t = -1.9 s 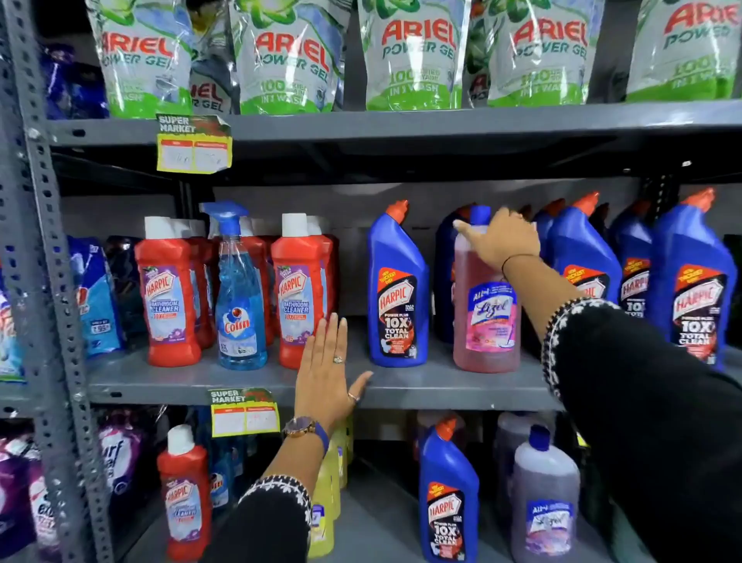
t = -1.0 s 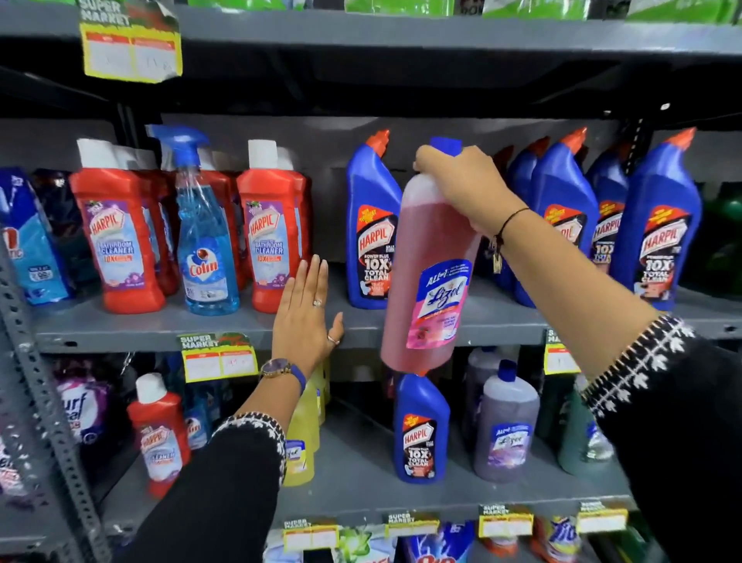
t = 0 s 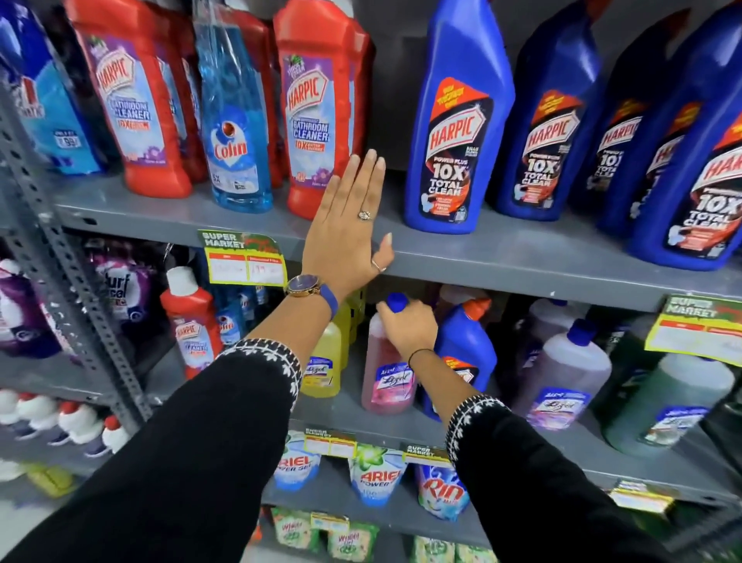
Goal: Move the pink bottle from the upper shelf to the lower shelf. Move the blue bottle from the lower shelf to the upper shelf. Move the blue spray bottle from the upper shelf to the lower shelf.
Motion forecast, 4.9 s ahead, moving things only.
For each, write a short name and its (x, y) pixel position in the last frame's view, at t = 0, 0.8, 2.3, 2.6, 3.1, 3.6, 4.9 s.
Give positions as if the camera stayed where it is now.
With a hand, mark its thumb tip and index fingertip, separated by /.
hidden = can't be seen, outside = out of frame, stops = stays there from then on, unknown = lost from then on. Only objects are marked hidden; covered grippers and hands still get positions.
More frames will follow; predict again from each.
pink Lizol bottle: (391, 360) (396, 359) (396, 359) (396, 359) (396, 359) (392, 362) (466, 368)
blue Harpic bottle: (460, 362) (454, 365) (602, 117) (589, 140) stops
right hand: (378, 299)/(391, 315) (446, 301)/(460, 322) outside outside/(613, 21) (651, 54)/(680, 47) (379, 302)/(404, 304) (468, 320)/(477, 334)

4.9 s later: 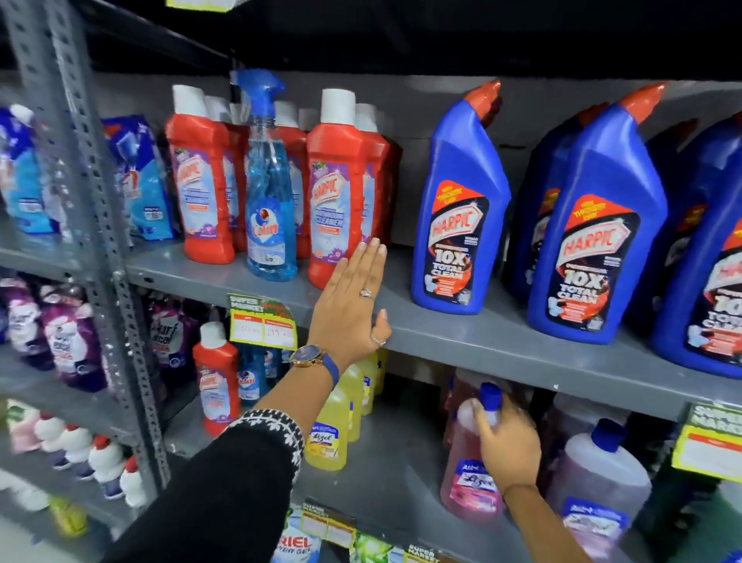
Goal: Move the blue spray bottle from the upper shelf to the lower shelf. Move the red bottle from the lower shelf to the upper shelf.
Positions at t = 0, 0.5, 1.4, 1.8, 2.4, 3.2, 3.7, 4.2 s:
blue Colin spray bottle: (269, 192) (269, 192) (246, 182) (233, 186) (80, 266) (211, 375) (147, 368) (147, 368)
left hand: (379, 310)/(379, 246) (383, 312)/(381, 241) (116, 192)/(65, 147) (116, 192)/(62, 146) (110, 189)/(61, 145) (117, 189)/(65, 147) (115, 187)/(62, 146) (110, 186)/(61, 148)
right hand: (475, 404)/(487, 421) (404, 441)/(420, 413) (232, 197)/(288, 181) (229, 202)/(288, 186) (116, 299)/(188, 278) (239, 395)/(282, 388) (181, 394)/(217, 377) (185, 385)/(235, 373)

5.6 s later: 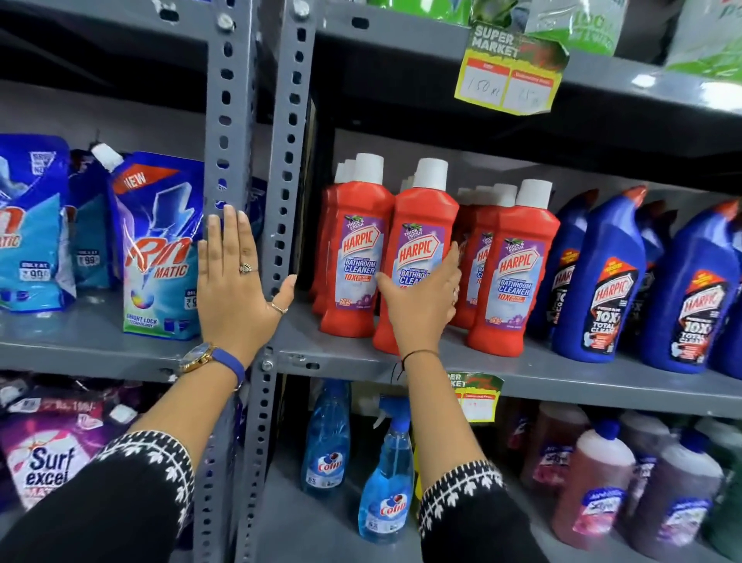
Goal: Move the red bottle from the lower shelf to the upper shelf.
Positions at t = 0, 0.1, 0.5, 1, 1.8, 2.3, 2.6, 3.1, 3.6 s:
blue Colin spray bottle: (388, 478) (388, 478) (388, 478) (388, 478) (388, 478) (388, 478) (388, 478) (386, 471) (339, 467)
right hand: (376, 271)/(455, 245) (369, 292)/(453, 268) (389, 295)/(457, 281) (366, 293)/(383, 284) (358, 298)/(375, 294) (358, 298)/(376, 294) (362, 315)/(375, 297) (375, 450)/(421, 424) (324, 465)/(353, 441)

